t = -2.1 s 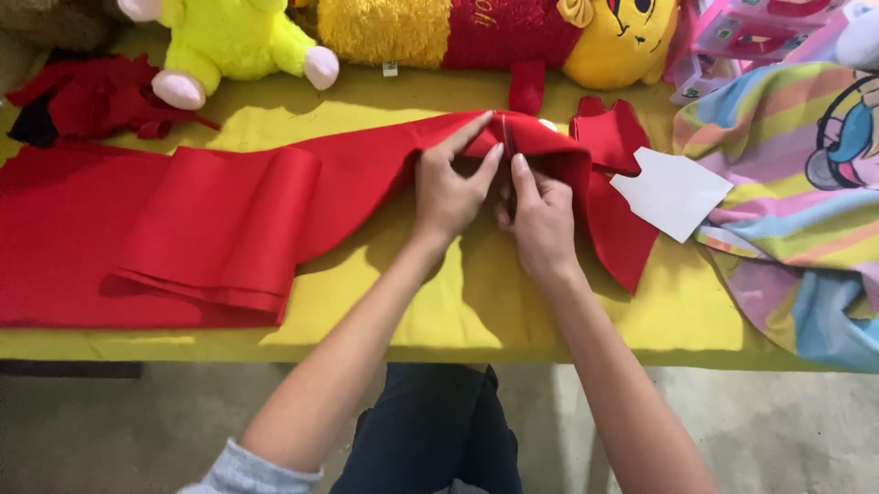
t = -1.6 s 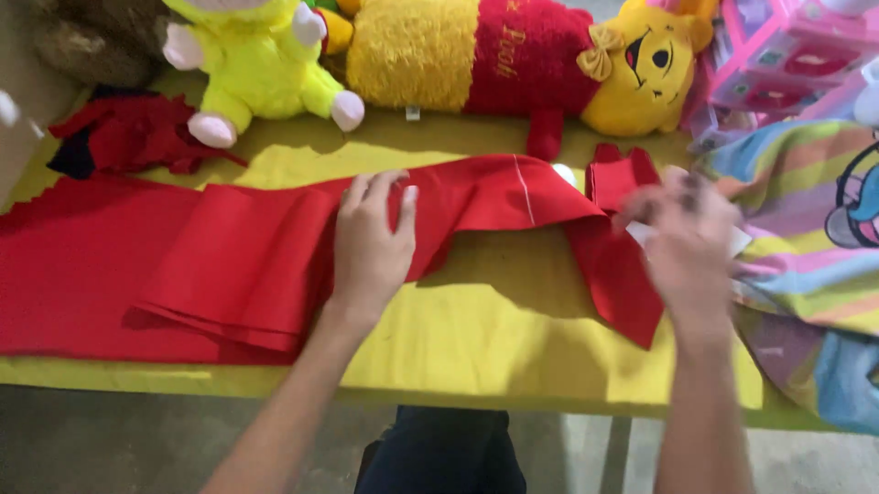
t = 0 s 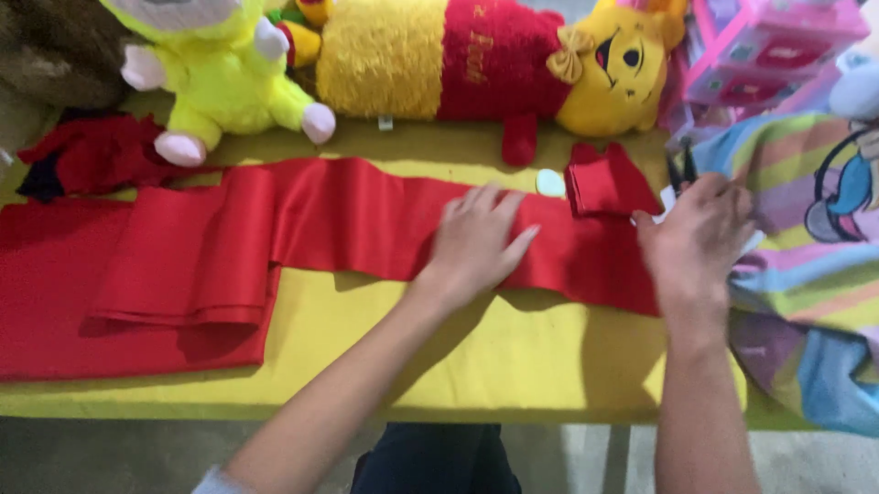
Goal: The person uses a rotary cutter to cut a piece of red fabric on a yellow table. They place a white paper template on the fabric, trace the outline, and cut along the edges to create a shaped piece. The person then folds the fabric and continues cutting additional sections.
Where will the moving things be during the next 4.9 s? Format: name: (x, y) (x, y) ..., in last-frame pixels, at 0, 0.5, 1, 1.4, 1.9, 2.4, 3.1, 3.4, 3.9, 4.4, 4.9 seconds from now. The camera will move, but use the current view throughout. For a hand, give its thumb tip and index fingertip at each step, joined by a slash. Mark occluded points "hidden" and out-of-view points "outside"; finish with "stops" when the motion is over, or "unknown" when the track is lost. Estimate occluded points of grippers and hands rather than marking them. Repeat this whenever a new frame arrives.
small black thread snips: (681, 169) (740, 160) (679, 150) (646, 224) (622, 251) (528, 273) (574, 266) (564, 271) (507, 254) stops
white paper template: (668, 206) (693, 187) (620, 181) (621, 178) (599, 175) stops
pale yellow tailor's chalk: (551, 182) (580, 173) (607, 164) (610, 184) stops
left hand: (530, 228)/(516, 199) (540, 189)/(541, 183) (598, 176)/(606, 161) (607, 213)/(610, 163) (516, 224)/(501, 170) (498, 188)/(487, 174) (485, 236)/(447, 183) (485, 239)/(492, 220) (490, 225)/(486, 196) (494, 234)/(494, 207) (493, 232)/(490, 205)
right hand: (645, 214)/(704, 189) (718, 180)/(733, 182) (659, 161)/(668, 165) (633, 235)/(644, 217) (605, 242)/(619, 261) (497, 255)/(495, 288) (555, 254)/(539, 219) (548, 263)/(524, 243) (521, 258)/(490, 298) (512, 263)/(493, 308) (511, 259)/(488, 300)

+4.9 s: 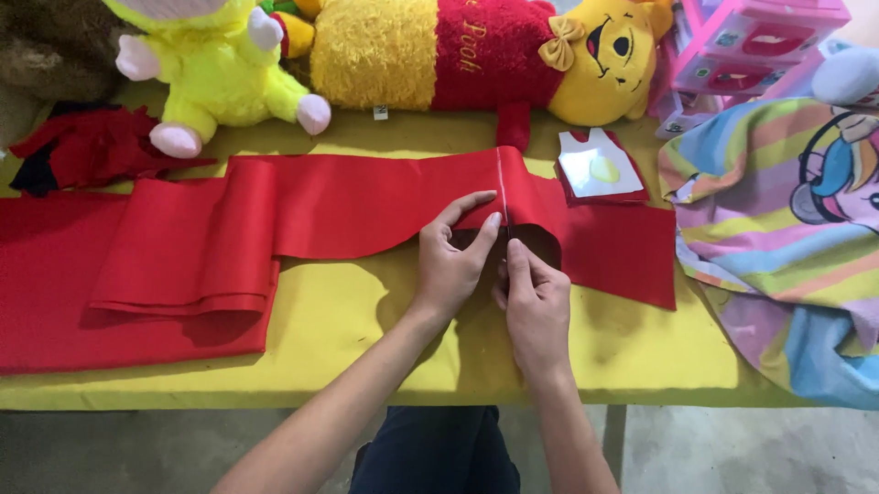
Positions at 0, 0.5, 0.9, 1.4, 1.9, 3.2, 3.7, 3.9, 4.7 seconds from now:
right hand: (516, 240)/(494, 281) (511, 243)/(487, 279) (511, 240)/(490, 281) (512, 238)/(490, 283) (509, 235)/(485, 278) (509, 228)/(481, 259) (520, 232)/(497, 272) (517, 233)/(495, 273) (510, 226)/(486, 264)

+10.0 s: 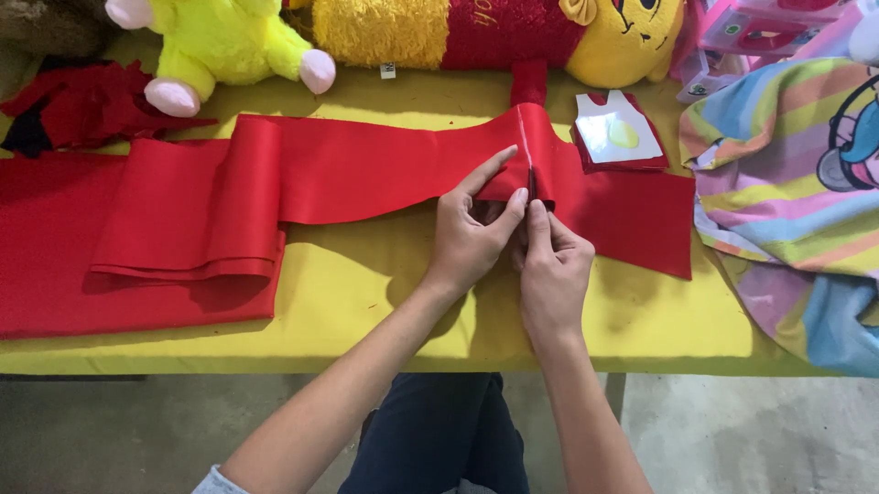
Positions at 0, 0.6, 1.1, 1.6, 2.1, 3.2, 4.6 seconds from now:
long red fabric strip: (387, 169) (384, 169) (383, 169) (387, 167) (385, 171) (375, 172) (367, 156)
left hand: (523, 200)/(514, 153) (522, 197)/(512, 152) (524, 198)/(514, 151) (526, 197)/(516, 150) (525, 197)/(516, 152) (496, 188)/(474, 150) (504, 180)/(514, 125)
right hand: (534, 199)/(509, 237) (529, 198)/(503, 225) (532, 193)/(508, 224) (535, 188)/(509, 216) (537, 183)/(512, 214) (537, 187)/(519, 226) (534, 190)/(518, 226)

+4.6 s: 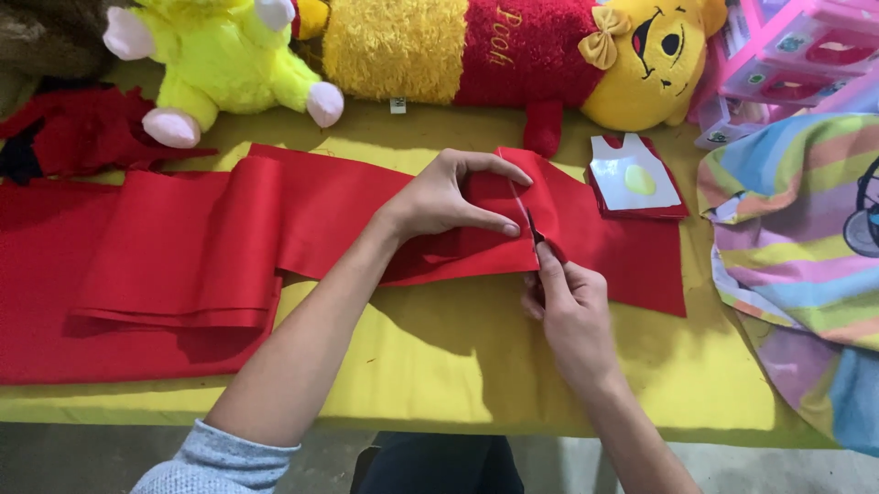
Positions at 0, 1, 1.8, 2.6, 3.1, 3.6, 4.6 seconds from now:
long red fabric strip: (371, 206) (360, 210) stops

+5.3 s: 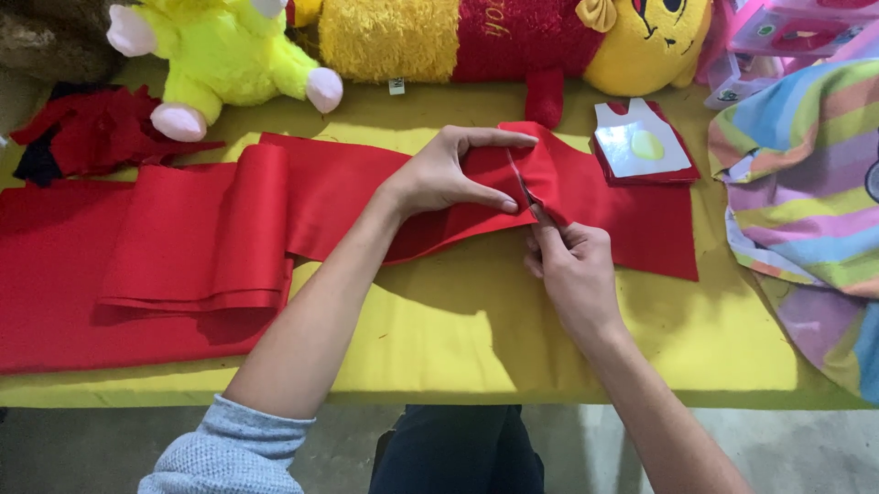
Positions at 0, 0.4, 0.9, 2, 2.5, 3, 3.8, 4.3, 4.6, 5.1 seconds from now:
small black thread snips: (533, 204) (528, 200) (526, 194) (531, 193) (527, 191) (524, 193) (522, 188) stops
left hand: (515, 212)/(532, 138) (515, 214)/(532, 138) (515, 210)/(531, 136) (514, 205)/(531, 143) (513, 203)/(530, 142) (511, 203)/(529, 142) (513, 208)/(530, 144) (517, 184)/(533, 133) stops
right hand: (537, 211)/(534, 255) (535, 210)/(532, 253) (531, 207)/(531, 252) (540, 198)/(542, 249) (535, 199)/(538, 252) (534, 200)/(540, 252) (529, 195)/(534, 254) (531, 197)/(536, 245) (530, 195)/(537, 245) (534, 197)/(531, 236)

